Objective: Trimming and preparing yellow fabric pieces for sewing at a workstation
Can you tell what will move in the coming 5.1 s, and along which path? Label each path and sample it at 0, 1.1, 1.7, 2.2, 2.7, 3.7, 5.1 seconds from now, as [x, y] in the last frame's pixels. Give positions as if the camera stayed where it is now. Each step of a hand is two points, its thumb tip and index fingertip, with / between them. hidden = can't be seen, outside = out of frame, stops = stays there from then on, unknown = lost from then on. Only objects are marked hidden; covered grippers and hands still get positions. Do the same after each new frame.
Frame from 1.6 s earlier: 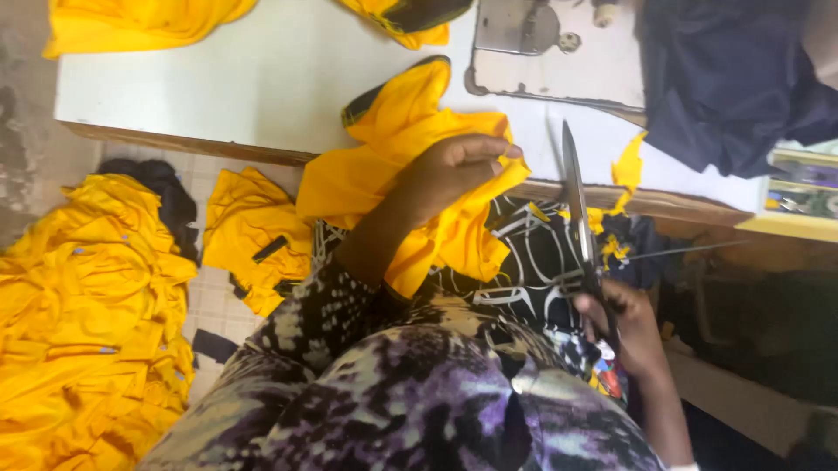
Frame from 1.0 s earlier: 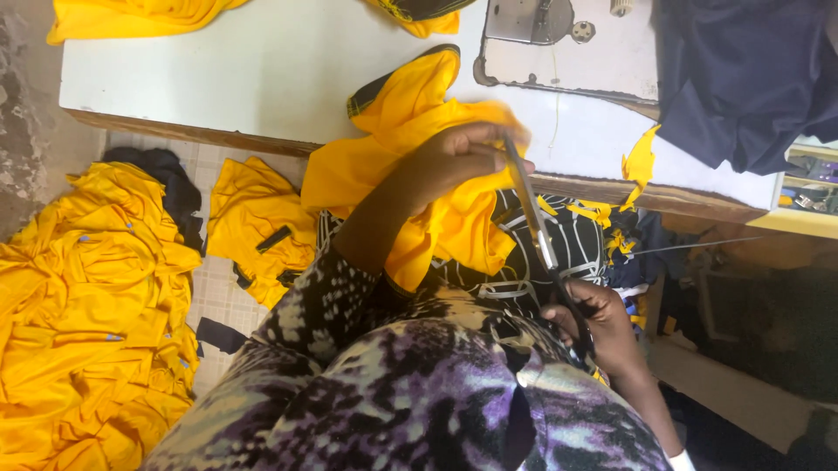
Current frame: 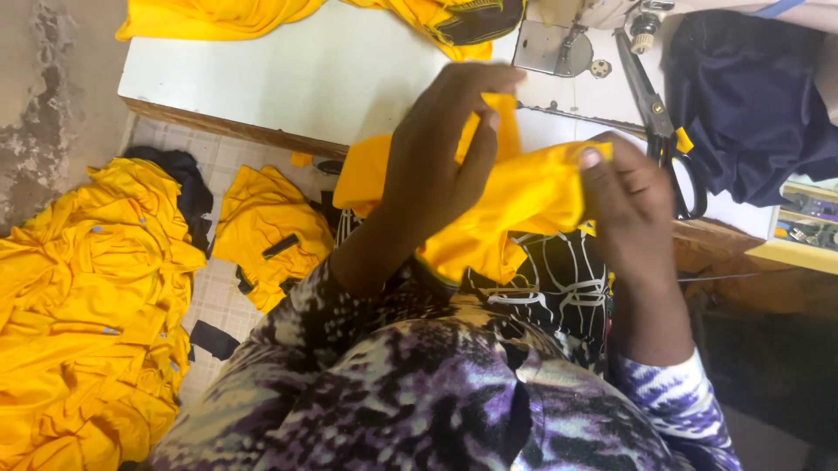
yellow garment with dark cuffs: [504, 196] [584, 215] [500, 213] [512, 209] [475, 215] [469, 217] [615, 186]
left hand: [483, 112]/[514, 85] [558, 118]/[506, 110] [447, 149]/[472, 119] [500, 76]/[498, 108] [457, 127]/[458, 136] [450, 144]/[449, 148] [604, 130]/[587, 94]
right hand: [586, 152]/[563, 168] [729, 277]/[729, 257] [579, 240]/[601, 236] [582, 299]/[581, 277] [573, 263]/[598, 264] [591, 228]/[612, 243] [773, 163]/[819, 127]

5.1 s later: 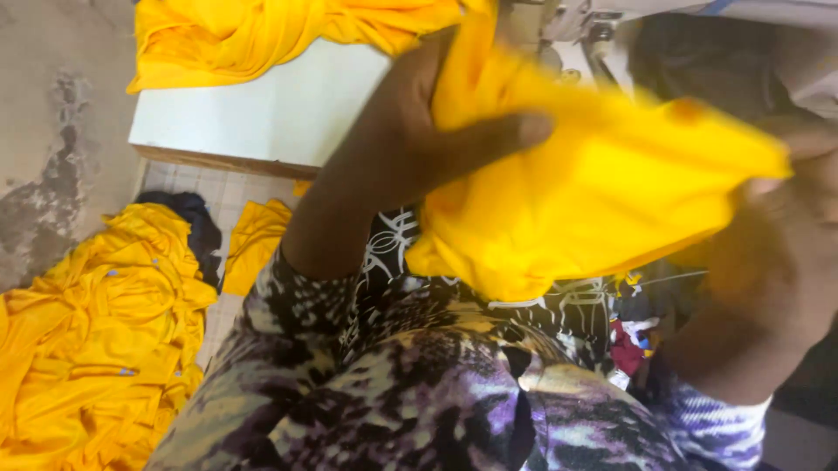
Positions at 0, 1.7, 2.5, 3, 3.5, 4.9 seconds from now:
yellow garment with dark cuffs: [576, 183] [398, 185] [451, 196] [443, 204] [431, 198] [433, 203]
left hand: [543, 132]/[530, 103] [282, 108]/[243, 79] [483, 92]/[484, 91] [466, 103]/[462, 99] [468, 118]/[432, 116] [454, 126]/[469, 116]
right hand: [724, 150]/[757, 114] [557, 245]/[562, 218] [523, 221]/[512, 215] [515, 240]/[535, 262] [454, 185]/[473, 134] [468, 209]/[477, 157]

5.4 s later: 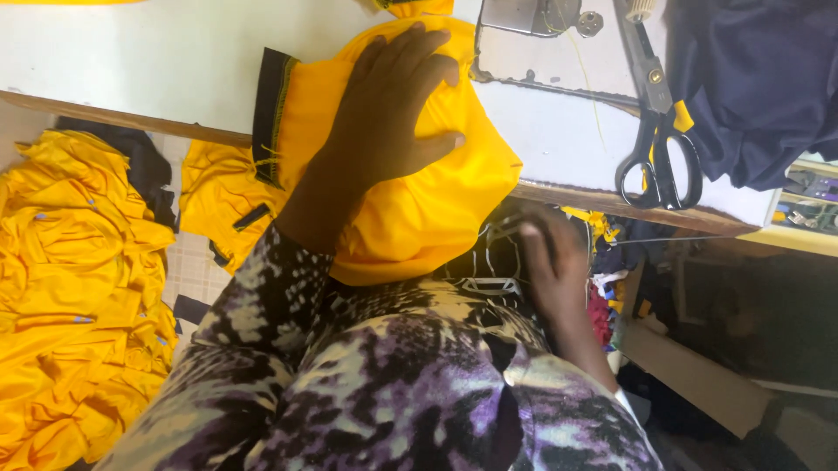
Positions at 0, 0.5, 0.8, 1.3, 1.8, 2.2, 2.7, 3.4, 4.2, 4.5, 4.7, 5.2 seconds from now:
yellow garment with dark cuffs: [416, 190] [420, 193] [419, 191] [404, 182] [403, 174] [392, 171] [396, 171] [391, 172] [390, 165] [393, 171] [400, 188] [402, 193]
black-handled tailor's scissors: [655, 105] [655, 105] [654, 106] [623, 259] [605, 275] [563, 238] [556, 264] [598, 289] [554, 242] [554, 262] [561, 279] [530, 244]
left hand: [453, 140]/[445, 88] [455, 157]/[446, 83] [456, 154]/[443, 79] [442, 132]/[416, 62] [443, 117]/[414, 53] [442, 118]/[411, 53] [447, 117]/[418, 50] [442, 109]/[409, 42] [439, 109]/[406, 40] [444, 117]/[412, 49] [448, 139]/[418, 70] [450, 142]/[416, 75]
right hand: [529, 228]/[518, 211] [509, 224]/[502, 238] [643, 194]/[651, 177] [617, 321]/[629, 306] [609, 335]/[618, 309] [555, 313]/[589, 281] [543, 309]/[551, 320] [594, 354]/[612, 327] [537, 295]/[558, 268] [547, 310]/[563, 325] [560, 331]/[567, 338] [512, 296]/[533, 270]

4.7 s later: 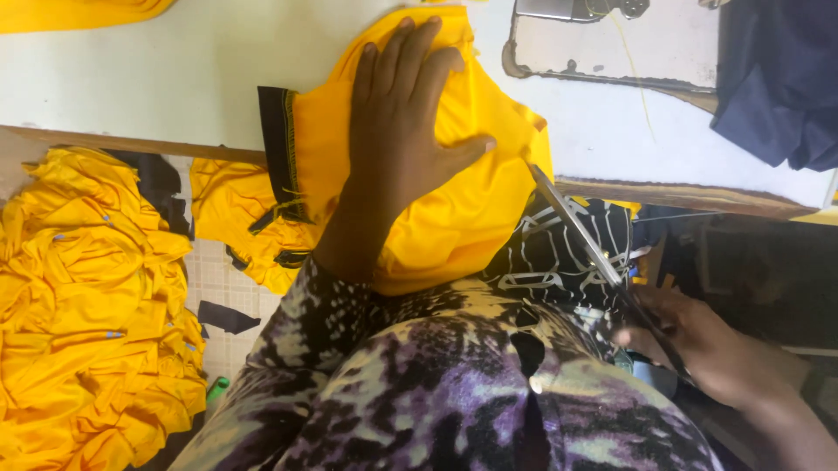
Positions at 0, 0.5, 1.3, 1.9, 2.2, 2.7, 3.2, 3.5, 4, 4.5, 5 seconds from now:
yellow garment with dark cuffs: [439, 196] [441, 202] [424, 199] [415, 196] [413, 190] [414, 194] [418, 199] [427, 221] [400, 259] [548, 202] [552, 244]
black-handled tailor's scissors: [610, 277] [575, 243] [557, 236] [530, 207] [514, 200] [513, 190] [597, 216] [763, 291] outside outside outside
long yellow fabric offcut: hidden hidden hidden hidden [528, 152] [528, 152] [623, 146] [699, 164] [699, 164] [682, 258] hidden
left hand: [485, 141]/[453, 71] [488, 144]/[452, 77] [500, 183]/[445, 92] [497, 187]/[454, 116] [494, 188]/[452, 122] [502, 187]/[456, 118] [497, 188]/[464, 116] [484, 173]/[511, 151] [423, 322]/[411, 315] [544, 172]/[525, 137] [561, 247]/[556, 229]
right hand: [614, 331]/[618, 336] [561, 300]/[577, 268] [545, 293]/[552, 250] [520, 268]/[524, 236] [503, 255]/[526, 279] [503, 240]/[497, 239] [583, 248]/[578, 294] [729, 321]/[669, 314] unknown

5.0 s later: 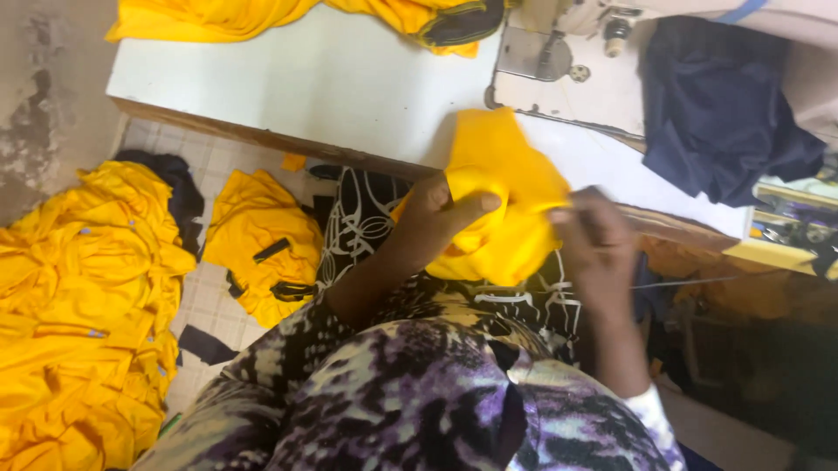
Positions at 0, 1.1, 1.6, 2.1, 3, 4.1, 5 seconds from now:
yellow garment with dark cuffs: [495, 209] [510, 161] [451, 124] [469, 92] [442, 89] [439, 90] [437, 100]
left hand: [498, 203]/[498, 198] [439, 64]/[427, 6] [520, 140]/[534, 100] [527, 140]/[551, 106] [526, 144]/[541, 108] [526, 94]/[512, 101] [520, 121]/[516, 101]
right hand: [559, 208]/[563, 209] [633, 124]/[652, 141] [560, 104]/[586, 114] [642, 67]/[657, 61] [714, 90]/[724, 89] [544, 101]/[545, 97] [538, 109]/[532, 96]

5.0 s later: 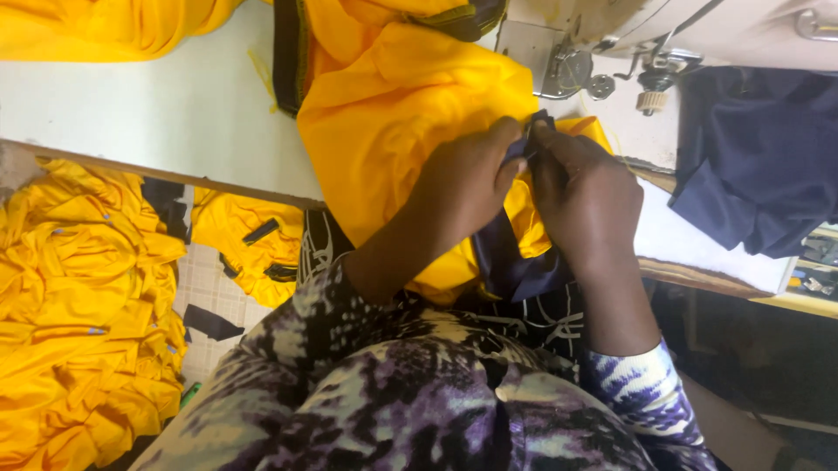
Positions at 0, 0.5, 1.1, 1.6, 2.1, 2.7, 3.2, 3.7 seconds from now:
yellow garment with dark cuffs: [412, 137] [437, 191] [446, 195] [446, 169] [465, 171] [469, 170] [455, 170] [448, 168]
navy fabric strip: [504, 242] [476, 158] [529, 106] [538, 86] [529, 36] [543, 45] [554, 63] [552, 62]
left hand: [517, 163]/[514, 137] [513, 52]/[513, 52] [534, 119]/[552, 58] [542, 101]/[568, 50] [531, 105]/[549, 98] [535, 105]/[540, 105] [539, 96]/[539, 103] [543, 118]/[542, 117]
right hand: [541, 155]/[533, 134] [528, 160]/[526, 139] [539, 173]/[536, 133] [522, 154]/[539, 112] [581, 77]/[579, 80] [595, 89]/[589, 94] [532, 168]/[541, 136] [528, 169]/[539, 134]

